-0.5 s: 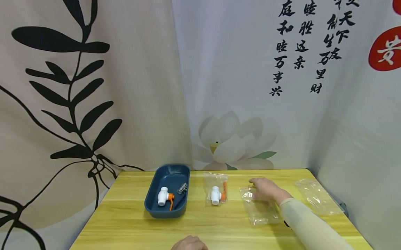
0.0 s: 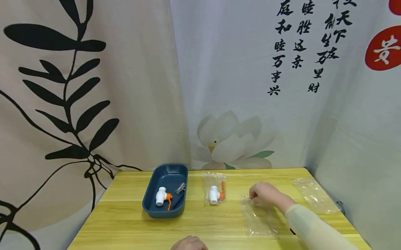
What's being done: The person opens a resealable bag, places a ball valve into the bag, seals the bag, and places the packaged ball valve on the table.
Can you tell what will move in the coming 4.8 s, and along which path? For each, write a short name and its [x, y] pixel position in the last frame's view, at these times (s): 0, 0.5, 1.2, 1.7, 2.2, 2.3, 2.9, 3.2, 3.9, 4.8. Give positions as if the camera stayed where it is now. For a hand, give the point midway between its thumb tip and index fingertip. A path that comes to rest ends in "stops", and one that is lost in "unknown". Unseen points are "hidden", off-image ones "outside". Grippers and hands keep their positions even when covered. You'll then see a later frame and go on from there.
clear resealable bag: [259, 216] [251, 226] [227, 230] [223, 234] [222, 233] [223, 234] [225, 241] [224, 239] [222, 233] [220, 230]
right hand: [248, 201] [240, 209] [225, 231] [225, 232] [223, 232] [223, 233] [226, 243] stops

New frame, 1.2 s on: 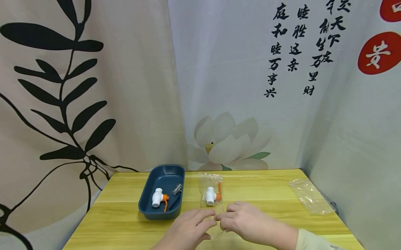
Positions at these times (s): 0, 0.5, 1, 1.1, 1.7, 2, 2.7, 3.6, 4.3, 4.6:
clear resealable bag: [223, 231] [219, 235] [218, 234] [219, 234] [221, 242] [220, 240] [218, 234] [216, 231] [216, 227] [216, 228]
left hand: [211, 231] [209, 232] [212, 238] [212, 240] [213, 236] [216, 241] [206, 246] [203, 244] [203, 236] [203, 237]
right hand: [222, 231] [221, 233] [219, 233] [219, 234] [222, 244] [223, 241] [224, 244] [223, 243] [223, 233] [225, 230]

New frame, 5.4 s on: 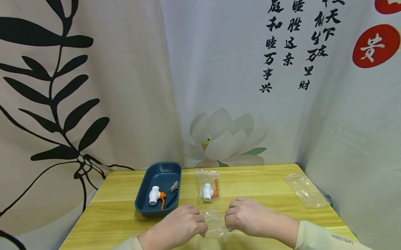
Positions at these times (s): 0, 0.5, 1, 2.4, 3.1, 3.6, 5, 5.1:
white ball valve with orange handle: [155, 195] [155, 195] [155, 195] [157, 194] [158, 194] [161, 195] [156, 184] [157, 179]
left hand: [201, 234] [201, 238] [197, 234] [157, 200] [158, 202] [160, 204] [144, 189] [145, 186]
right hand: [225, 230] [220, 229] [220, 231] [220, 223] [217, 223] [217, 221] [219, 226] [219, 225]

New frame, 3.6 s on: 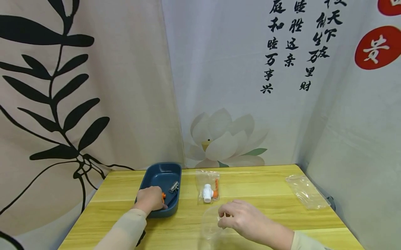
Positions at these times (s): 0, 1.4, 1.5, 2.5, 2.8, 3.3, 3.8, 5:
clear resealable bag: [213, 228] [213, 229] [213, 229] [210, 231] [211, 234] stops
white ball valve with orange handle: [160, 195] [156, 185] [157, 180] [206, 210] [205, 214] [208, 220] [209, 230] [212, 237]
left hand: [160, 205] [144, 189] [145, 186] [184, 212] [191, 212] [198, 217] [201, 228] [191, 232]
right hand: [217, 222] [219, 227] [219, 227] [216, 227] [214, 230] [210, 228] [207, 232] [215, 230]

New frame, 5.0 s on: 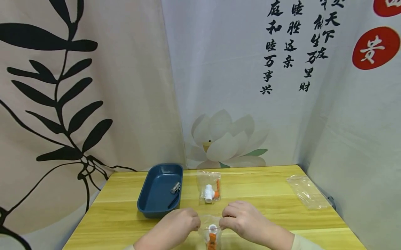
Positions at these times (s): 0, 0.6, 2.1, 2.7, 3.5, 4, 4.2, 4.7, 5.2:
left hand: [192, 230] [202, 226] [195, 228] [203, 227] [200, 214] [196, 214] stops
right hand: [216, 228] [216, 221] [221, 236] [223, 220] [223, 209] [225, 211] stops

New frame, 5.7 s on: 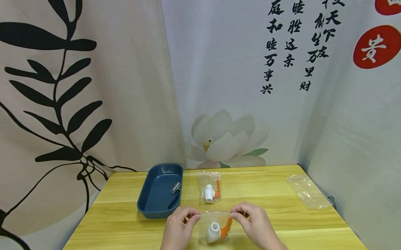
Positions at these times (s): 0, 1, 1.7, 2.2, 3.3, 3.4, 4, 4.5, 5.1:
left hand: [197, 215] [203, 218] [203, 218] [205, 220] [207, 222] [208, 222] [209, 222] stops
right hand: [226, 213] [226, 215] [224, 219] [224, 219] [221, 222] [221, 222] [218, 222] stops

